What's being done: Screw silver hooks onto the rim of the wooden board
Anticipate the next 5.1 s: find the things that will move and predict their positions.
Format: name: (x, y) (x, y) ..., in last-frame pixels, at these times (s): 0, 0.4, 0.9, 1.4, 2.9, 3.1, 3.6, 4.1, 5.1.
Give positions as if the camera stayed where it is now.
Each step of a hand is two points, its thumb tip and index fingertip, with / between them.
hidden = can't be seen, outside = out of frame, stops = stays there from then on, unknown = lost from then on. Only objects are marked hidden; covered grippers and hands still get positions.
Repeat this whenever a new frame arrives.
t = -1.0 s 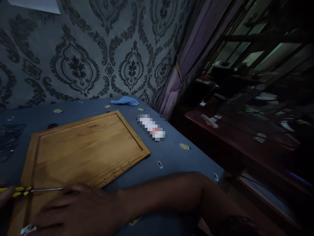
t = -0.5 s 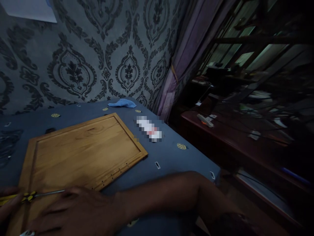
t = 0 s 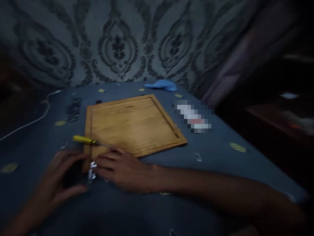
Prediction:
yellow and black screwdriver: (95, 142) (95, 142) (95, 142) (95, 137) (87, 146) (87, 145) (75, 151) (74, 150) (74, 147)
right hand: (102, 176)/(92, 172) (104, 174)/(91, 172) (104, 159)/(91, 159) (95, 142)/(89, 137) (72, 159)/(81, 157) (75, 160)/(77, 156) (56, 167)/(62, 168) (61, 167)/(60, 165) (56, 161)/(74, 156)

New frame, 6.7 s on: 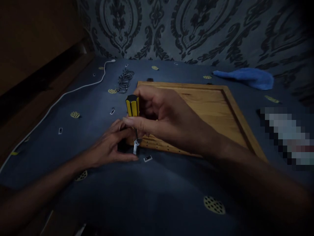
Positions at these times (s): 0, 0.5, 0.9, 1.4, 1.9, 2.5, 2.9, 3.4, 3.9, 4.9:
yellow and black screwdriver: (134, 115) (136, 117) (136, 119) (138, 117) (140, 118) (141, 118) (139, 119) (144, 119) (142, 117) (139, 118)
right hand: (121, 122)/(131, 120) (118, 121)/(146, 121) (127, 125)/(133, 131) (123, 124)/(140, 125) (127, 125)/(140, 131) (126, 128)/(143, 132) (131, 127)/(145, 132) (134, 129)/(145, 135) (127, 123)/(139, 125) (127, 122)/(156, 127)

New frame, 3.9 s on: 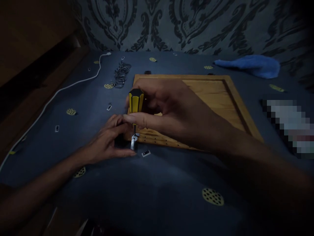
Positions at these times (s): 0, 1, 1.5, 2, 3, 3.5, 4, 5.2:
left hand: (139, 152)/(137, 132) (138, 152)/(137, 132) (139, 152)/(137, 130) (139, 152)/(137, 132) (139, 152)/(138, 132) (139, 152)/(132, 138) (140, 151)/(134, 136) (138, 152)/(131, 137)
right hand: (120, 117)/(132, 118) (120, 116)/(151, 119) (123, 118)/(145, 124) (124, 118)/(134, 126) (121, 114)/(132, 120) (117, 114)/(138, 118) (122, 115)/(136, 125) (117, 110)/(136, 118)

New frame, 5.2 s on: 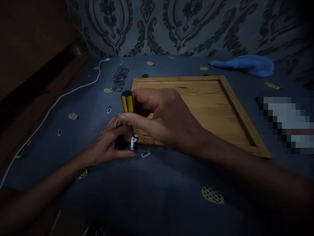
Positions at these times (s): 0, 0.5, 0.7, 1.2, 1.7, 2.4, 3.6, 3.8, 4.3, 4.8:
yellow and black screwdriver: (129, 110) (136, 102) (133, 104) (129, 110) (130, 121) (128, 114) (131, 109) (131, 111) (151, 113) (161, 117)
left hand: (138, 154)/(131, 139) (138, 155)/(135, 137) (137, 155)/(135, 136) (137, 155)/(136, 134) (137, 154)/(136, 135) (138, 154)/(139, 132) (136, 154)/(136, 135) (137, 154)/(135, 136) (137, 156)/(134, 139) (134, 152)/(134, 131)
right hand: (116, 113)/(134, 120) (123, 104)/(140, 113) (121, 105)/(140, 115) (117, 114)/(135, 120) (123, 130)/(134, 137) (119, 120)/(133, 119) (123, 112)/(128, 116) (122, 114)/(127, 118) (150, 115)/(152, 116) (152, 128)/(147, 134)

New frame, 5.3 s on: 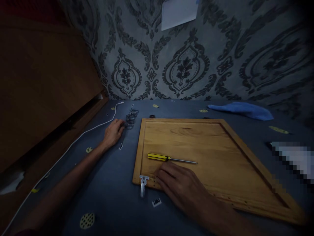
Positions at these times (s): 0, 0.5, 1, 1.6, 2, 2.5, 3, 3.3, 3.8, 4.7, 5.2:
silver metal hook: (129, 126) (127, 130) (125, 134) stops
left hand: (123, 127)/(126, 124) (122, 131)/(123, 133) (120, 134)/(121, 136) (119, 131)/(119, 132) (119, 140)/(120, 141) (121, 145)/(121, 147) (121, 146)/(122, 148) (121, 146)/(120, 149) (122, 148)/(122, 151) (125, 149)/(127, 150) (154, 174)/(153, 177)
right hand: (160, 173)/(157, 180) (160, 174)/(158, 182) (158, 176)/(157, 182) (158, 176)/(157, 182) (158, 175)/(157, 181) (158, 176)/(157, 180) (157, 177)/(157, 181) (157, 176)/(156, 179) (158, 175)/(157, 180) (157, 176)/(157, 180) (151, 179)/(148, 182)

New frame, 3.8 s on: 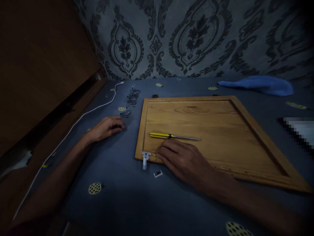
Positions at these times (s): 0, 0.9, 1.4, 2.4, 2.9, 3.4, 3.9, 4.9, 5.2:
left hand: (123, 128)/(124, 131) (127, 128)/(129, 130) (157, 149)/(156, 152) (154, 155)/(159, 155) (153, 154)/(159, 154) (142, 148)/(145, 151) (146, 154)/(147, 157) (148, 155)/(147, 157) (152, 155)/(147, 159)
right hand: (160, 151)/(159, 155) (159, 152)/(159, 156) (154, 153)/(150, 156) (157, 153)/(158, 160) (158, 152)/(159, 159) (154, 158)/(151, 161) (153, 164)/(147, 161) stops

